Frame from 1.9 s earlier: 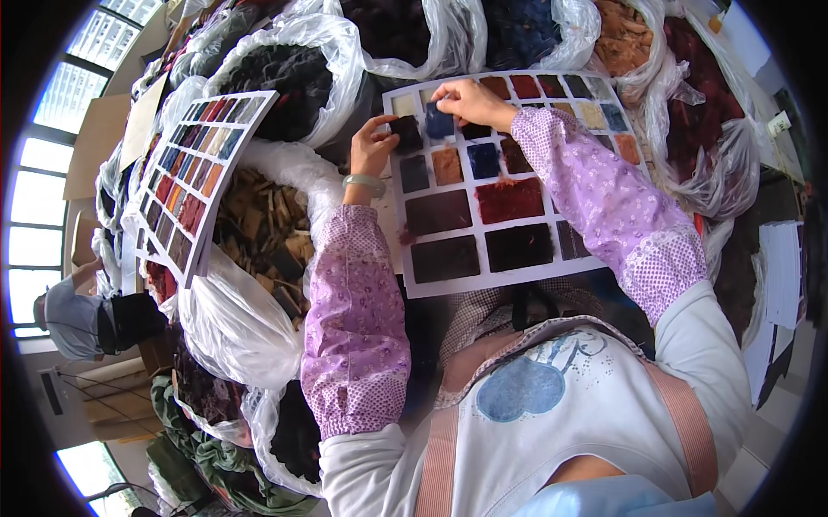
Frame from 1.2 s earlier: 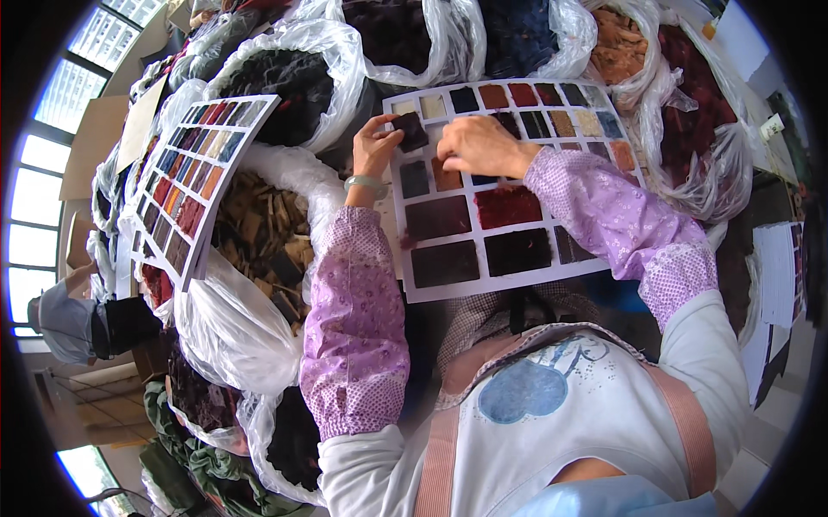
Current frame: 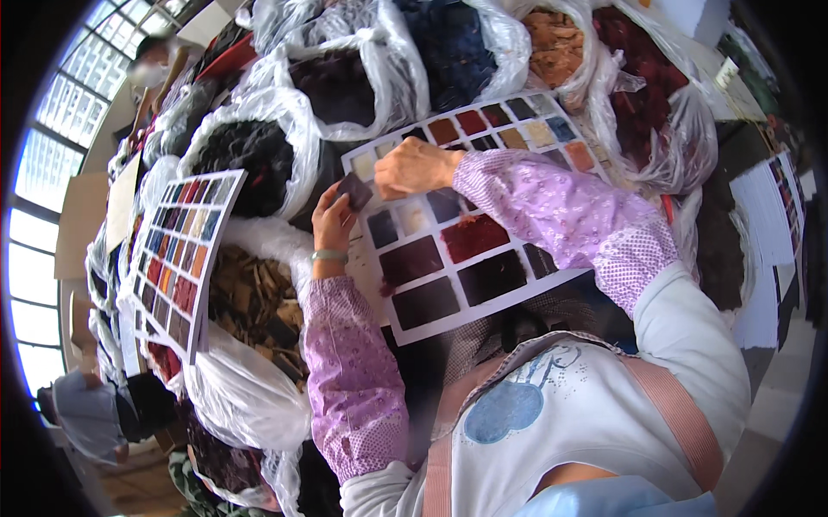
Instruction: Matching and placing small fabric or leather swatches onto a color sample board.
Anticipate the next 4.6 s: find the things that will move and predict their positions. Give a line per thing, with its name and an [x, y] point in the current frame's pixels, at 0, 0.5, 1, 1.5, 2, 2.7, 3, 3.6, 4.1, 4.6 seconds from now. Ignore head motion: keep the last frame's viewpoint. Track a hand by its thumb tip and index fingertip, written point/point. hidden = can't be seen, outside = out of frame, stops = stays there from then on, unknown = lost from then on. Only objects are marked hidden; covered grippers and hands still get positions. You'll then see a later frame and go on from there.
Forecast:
dark purple swatch: [354, 191] [359, 189] [364, 189] [363, 195] [369, 190] [397, 175] [404, 165] [398, 183] stops
orange swatch: [391, 190] [409, 228] [409, 210] [413, 225] [411, 219] stops
left hand: [346, 195]/[343, 183] [351, 191]/[347, 177] [357, 190]/[351, 177] [355, 195]/[351, 182] [361, 191]/[354, 180] [387, 176]/[382, 163] [356, 165]/[353, 149] [281, 159]/[274, 156] [375, 202]/[371, 195] [366, 198]/[354, 190]
right hand: [391, 184]/[396, 182] [408, 219]/[408, 214] [412, 200]/[413, 200] [410, 217]/[408, 210] [421, 213]/[419, 212] [403, 143]/[402, 135] [399, 154]/[397, 147] [401, 180]/[394, 172] [449, 187]/[437, 167] [440, 81]/[428, 47]

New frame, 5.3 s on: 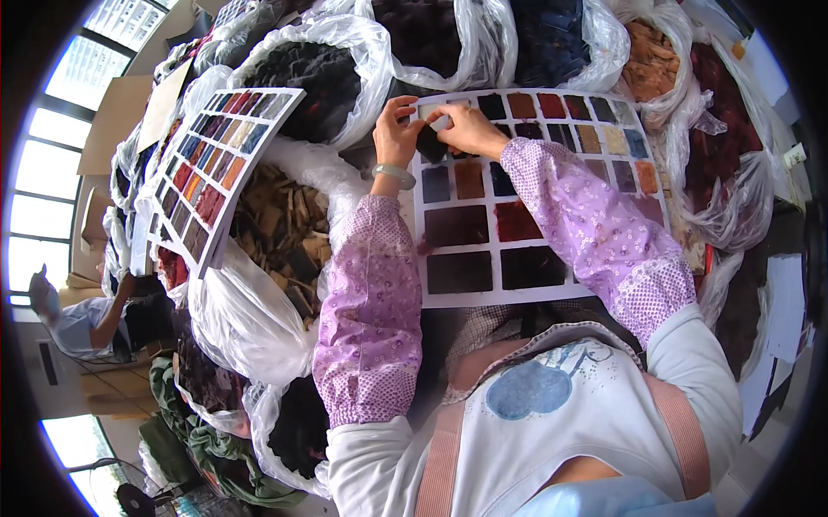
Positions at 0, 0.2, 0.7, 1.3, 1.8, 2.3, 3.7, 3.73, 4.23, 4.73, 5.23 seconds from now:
charcoal gray swatch: [431, 142] [424, 140] [420, 161] [435, 144] stops
tan swatch: hidden hidden hidden hidden [313, 220] [467, 107] hidden hidden hidden [462, 109] [462, 109]
black swatch: hidden hidden hidden hidden hidden [400, 126] [433, 116] [433, 116] [430, 119] [432, 110] [432, 110]
white color sample board: [217, 165] [217, 165] [217, 165] [217, 165] [217, 165] [217, 165] [217, 165] [217, 165] [217, 165] [213, 165] [277, 166]
left hand: [424, 122]/[412, 99] [417, 114]/[413, 95] [357, 205]/[355, 185] [336, 412]/[326, 408] [296, 425]/[284, 425] [394, 134]/[392, 112] [423, 131]/[428, 105] [423, 129]/[429, 104] [423, 126]/[427, 108] [199, 259]/[193, 263] [374, 277]/[364, 278]
right hand: [442, 135]/[433, 123] [432, 144]/[424, 128] [422, 167]/[417, 149] [446, 143]/[446, 135] [313, 213]/[317, 207] [467, 94]/[467, 91] [441, 130]/[433, 104] [441, 129]/[434, 103] [439, 116]/[437, 106] [388, 171]/[385, 158] [364, 167]/[373, 159]

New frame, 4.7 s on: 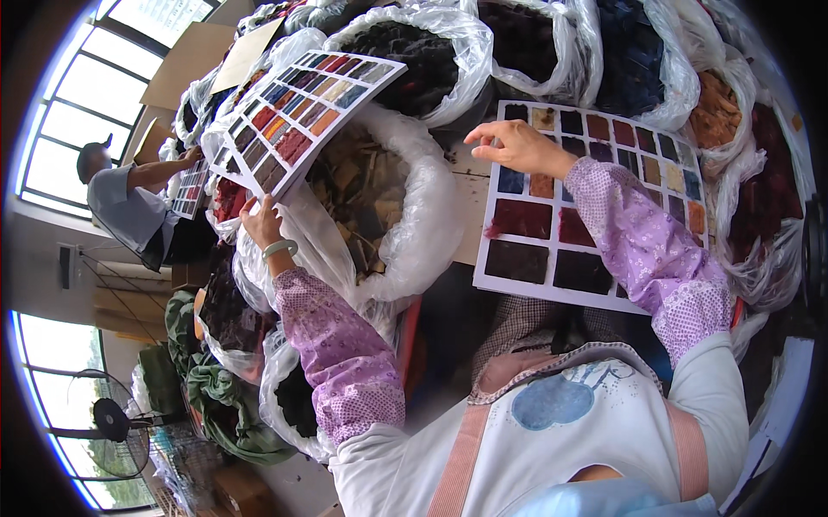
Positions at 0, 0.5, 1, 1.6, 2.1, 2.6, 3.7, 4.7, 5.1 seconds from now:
white color sample board: [298, 112] [366, 125] [590, 204] stops
large gray-brown swatch: hidden hidden hidden hidden [782, 356] [763, 260] [502, 260] stops
large maroon swatch: hidden hidden hidden hidden hidden [635, 131] [511, 218] stops
left hand: [265, 194]/[256, 196] [448, 240]/[436, 240] [459, 292]/[438, 263] [664, 183]/[662, 160] [760, 218]/[762, 194] [623, 126]/[620, 95] [494, 235]/[497, 210] [512, 174]/[521, 153] [627, 58]/[635, 57]
right hand: [477, 152]/[474, 141] [457, 142]/[463, 140] [700, 258]/[690, 240] [788, 328]/[791, 327] [781, 365]/[782, 366] [769, 275]/[775, 266] [526, 278]/[517, 265] [610, 105]/[600, 98] [704, 117]/[706, 103]

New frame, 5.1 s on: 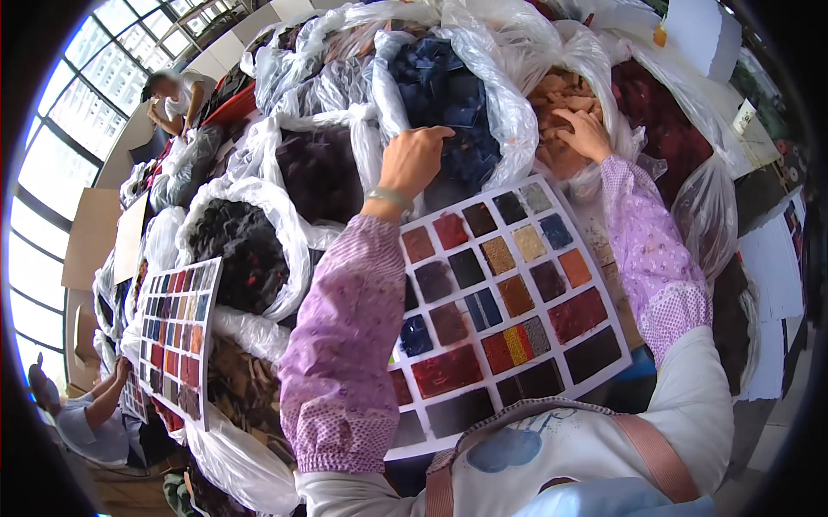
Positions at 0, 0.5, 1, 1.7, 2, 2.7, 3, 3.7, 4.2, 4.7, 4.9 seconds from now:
navy blue swatch: hidden [451, 105] [311, 310] [355, 340] [358, 341] [355, 353] stops
charcoal gray swatch: hidden hidden hidden hidden hidden hidden hidden [259, 259] [347, 315] [353, 311] [352, 308]
left hand: [438, 142]/[448, 134] [450, 112]/[446, 100] [314, 314]/[309, 295] [359, 358]/[354, 343] [359, 357]/[362, 344] [278, 310]/[282, 301] [275, 283]/[279, 266] [258, 264]/[252, 254] [350, 332]/[350, 310] [346, 312]/[352, 300] [345, 306]/[346, 291]
right hand: [559, 132]/[556, 114] [563, 120]/[557, 96] [576, 98]/[575, 83] [391, 353]/[390, 347] [404, 350]/[391, 337] [347, 228]/[348, 223] [338, 141]/[338, 135] [335, 129]/[324, 118] [369, 159]/[373, 162] [370, 170]/[374, 160] [367, 176]/[371, 166]

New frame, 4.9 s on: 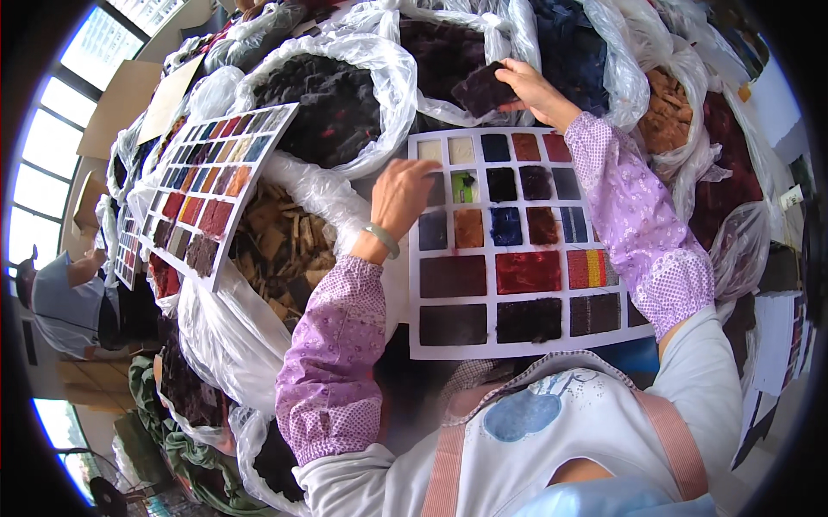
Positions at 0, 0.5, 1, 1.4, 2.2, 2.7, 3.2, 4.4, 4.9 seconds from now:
dark purple swatch: [483, 89] [478, 56] [558, 31] [526, 116] [465, 183] [462, 186] stops
tan swatch: hidden hidden hidden hidden hidden hidden [342, 168] [460, 150] [459, 153]
left hand: [428, 182]/[435, 167] [470, 71]/[462, 63] [455, 56]/[445, 44] [462, 167]/[462, 165] [299, 287]/[286, 257] [320, 439]/[308, 436] [325, 455]/[313, 443] [409, 157]/[409, 143] [432, 165]/[432, 144]
right hand: [494, 69]/[491, 67] [480, 54]/[487, 51] [557, 18]/[560, 21] [520, 101]/[515, 97] [470, 176]/[470, 166] [340, 205]/[344, 197] [363, 147]/[369, 142] [463, 163]/[457, 139] [458, 155]/[458, 146]

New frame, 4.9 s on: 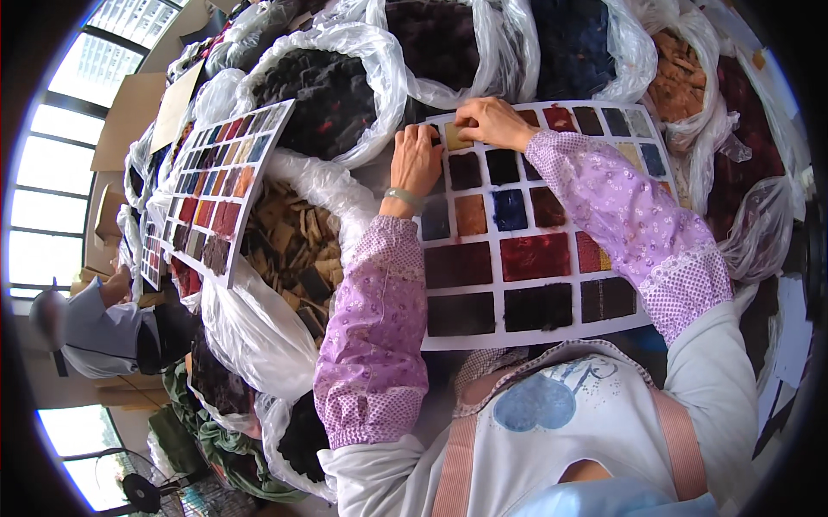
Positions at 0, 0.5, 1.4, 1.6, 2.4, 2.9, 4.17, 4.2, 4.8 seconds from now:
white color sample board: [222, 181] [222, 181] [222, 181] [216, 184] [266, 208] [535, 127] [644, 242] stops
black swatch: [433, 136] [429, 144] [419, 154] [419, 154] [419, 154] hidden hidden hidden hidden
left hand: [437, 148]/[435, 127] [429, 154]/[430, 132] [309, 166]/[286, 137] [196, 268]/[179, 277] [346, 288]/[300, 270] [216, 291]/[207, 280] [647, 200]/[662, 182] [673, 184]/[685, 176] [745, 164]/[750, 154]
right hand: [462, 136]/[463, 126] [451, 140]/[440, 127] [469, 135]/[443, 129] [463, 135]/[439, 127] [354, 188]/[353, 176] [722, 184]/[709, 154] [751, 312]/[764, 305] [746, 312]/[761, 305] [773, 307]/[772, 307]

